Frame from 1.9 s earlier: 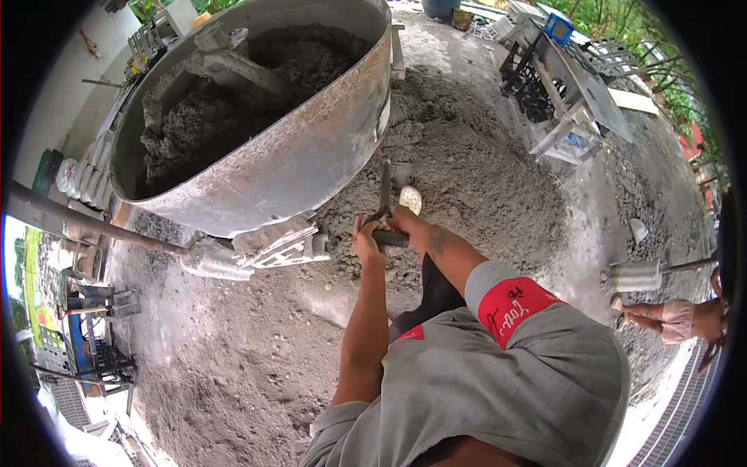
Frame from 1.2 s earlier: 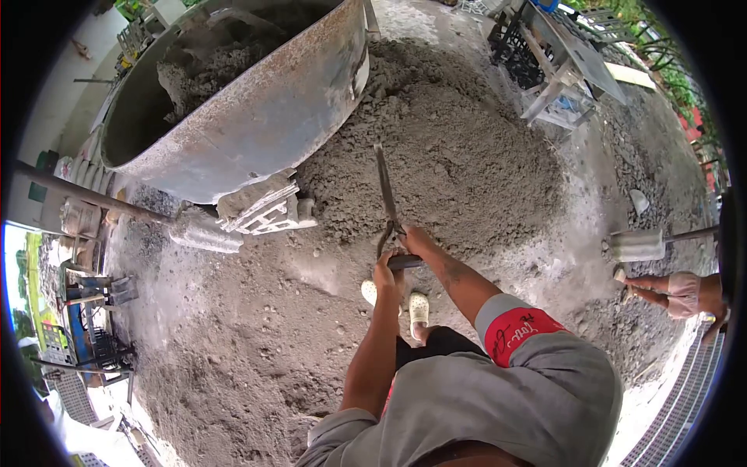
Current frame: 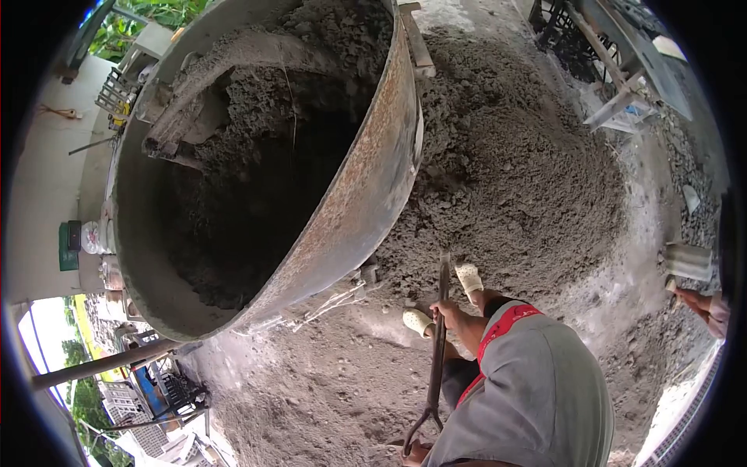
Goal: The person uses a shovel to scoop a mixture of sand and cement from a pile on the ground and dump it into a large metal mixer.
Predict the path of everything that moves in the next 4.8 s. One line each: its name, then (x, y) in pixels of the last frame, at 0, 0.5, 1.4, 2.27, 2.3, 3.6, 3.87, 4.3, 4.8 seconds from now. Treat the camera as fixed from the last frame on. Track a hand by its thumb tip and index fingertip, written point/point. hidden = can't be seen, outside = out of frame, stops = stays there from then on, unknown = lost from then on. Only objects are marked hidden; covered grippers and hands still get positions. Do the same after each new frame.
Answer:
metal shovel with D-handle: (441, 315) (535, 220) (467, 371) (452, 268) (451, 264) (440, 367) (411, 325) (450, 307) (532, 208)
left hand: (415, 428)/(412, 427) (454, 381)/(451, 376) outside/(416, 459) (432, 324)/(424, 309) (433, 324)/(423, 307) (383, 426)/(386, 427) (355, 409)/(356, 416) (424, 439)/(413, 438) (454, 370)/(446, 363)
right hand: (430, 307)/(435, 308) (517, 233)/(519, 237) (447, 372)/(450, 377) (454, 296)/(462, 293) (454, 291)/(461, 288) (498, 354)/(494, 352) (456, 313)/(464, 317) (438, 295)/(442, 296) (515, 215)/(517, 221)

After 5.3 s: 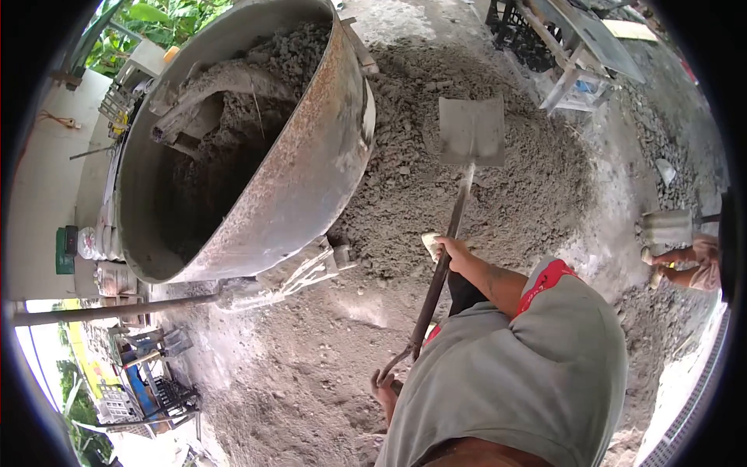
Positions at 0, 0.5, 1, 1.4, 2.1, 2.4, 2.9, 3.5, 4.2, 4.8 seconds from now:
metal shovel with D-handle: (454, 222) (403, 311) (393, 244) (395, 259) (430, 297) (377, 288) (376, 265) (424, 214) (473, 200) (403, 311)
left hand: (390, 376)/(376, 370) (390, 383)/(382, 386) (372, 277)/(371, 282) (390, 300)/(366, 290) (440, 357)/(435, 353) (338, 361)/(339, 364) (336, 358)/(334, 362) (384, 361)/(381, 365) (396, 351)/(394, 354) (400, 409)/(403, 415)
right hand: (436, 238)/(440, 242) (392, 333)/(398, 337) (396, 265)/(404, 270) (405, 278)/(416, 282) (445, 335)/(448, 330) (441, 321)/(447, 324) (376, 249)/(381, 257) (414, 227)/(416, 228) (457, 204)/(461, 210) (394, 328)/(399, 329)

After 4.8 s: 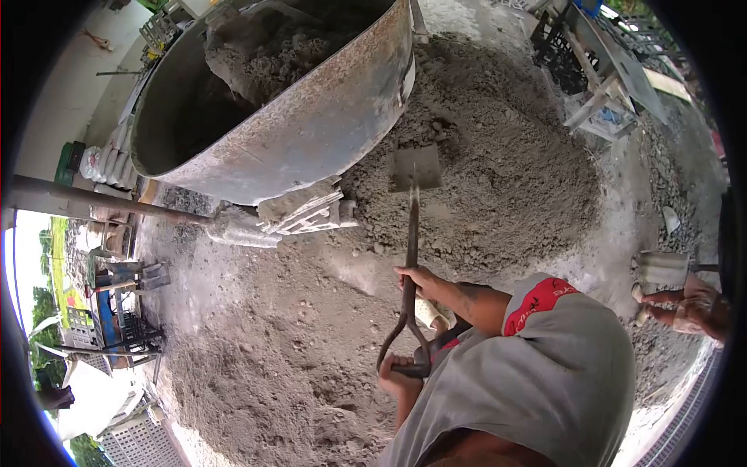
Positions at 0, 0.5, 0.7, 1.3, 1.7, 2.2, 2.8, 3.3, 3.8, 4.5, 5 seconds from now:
metal shovel with D-handle: (412, 248) (409, 164) (401, 158) (400, 193) (432, 216) (440, 240) (369, 208) (389, 211) (436, 184) (492, 164) (429, 253)
left hand: (390, 355)/(392, 363) (393, 192)/(396, 199) (380, 178)/(382, 186) (391, 251)/(392, 251) (442, 276)/(443, 274) (402, 310)/(399, 304) (308, 254)/(308, 258) (330, 290)/(329, 293) (377, 284)/(378, 286) (383, 282)/(372, 269) (374, 414)/(366, 411)
right hand: (396, 270)/(401, 274) (413, 197)/(413, 200) (404, 188)/(406, 193) (405, 245)/(410, 239) (451, 264)/(457, 259) (479, 296)/(479, 300) (444, 211)/(450, 225) (384, 205)/(385, 210) (422, 196)/(425, 197) (480, 163)/(482, 166) (409, 266)/(413, 268)

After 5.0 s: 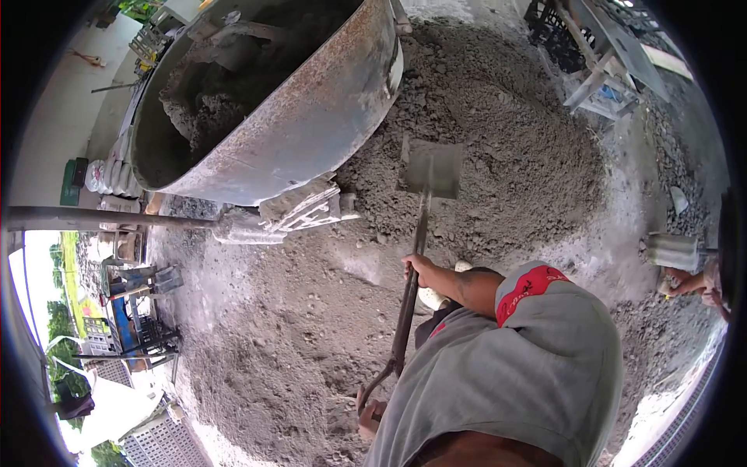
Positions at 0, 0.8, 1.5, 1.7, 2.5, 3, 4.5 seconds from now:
metal shovel with D-handle: (419, 245) (394, 147) (409, 183) (426, 194) (363, 216) (406, 218) (427, 260)
left hand: (367, 403)/(360, 400) (376, 153)/(367, 154) (402, 241)/(402, 235) (434, 253)/(437, 252) (306, 289)/(306, 295) unknown
right hand: (403, 258)/(407, 260) (395, 159)/(397, 166) (421, 233)/(424, 228) (445, 240)/(451, 235) (435, 230)/(442, 243) (395, 212)/(398, 214) (411, 273)/(413, 275)

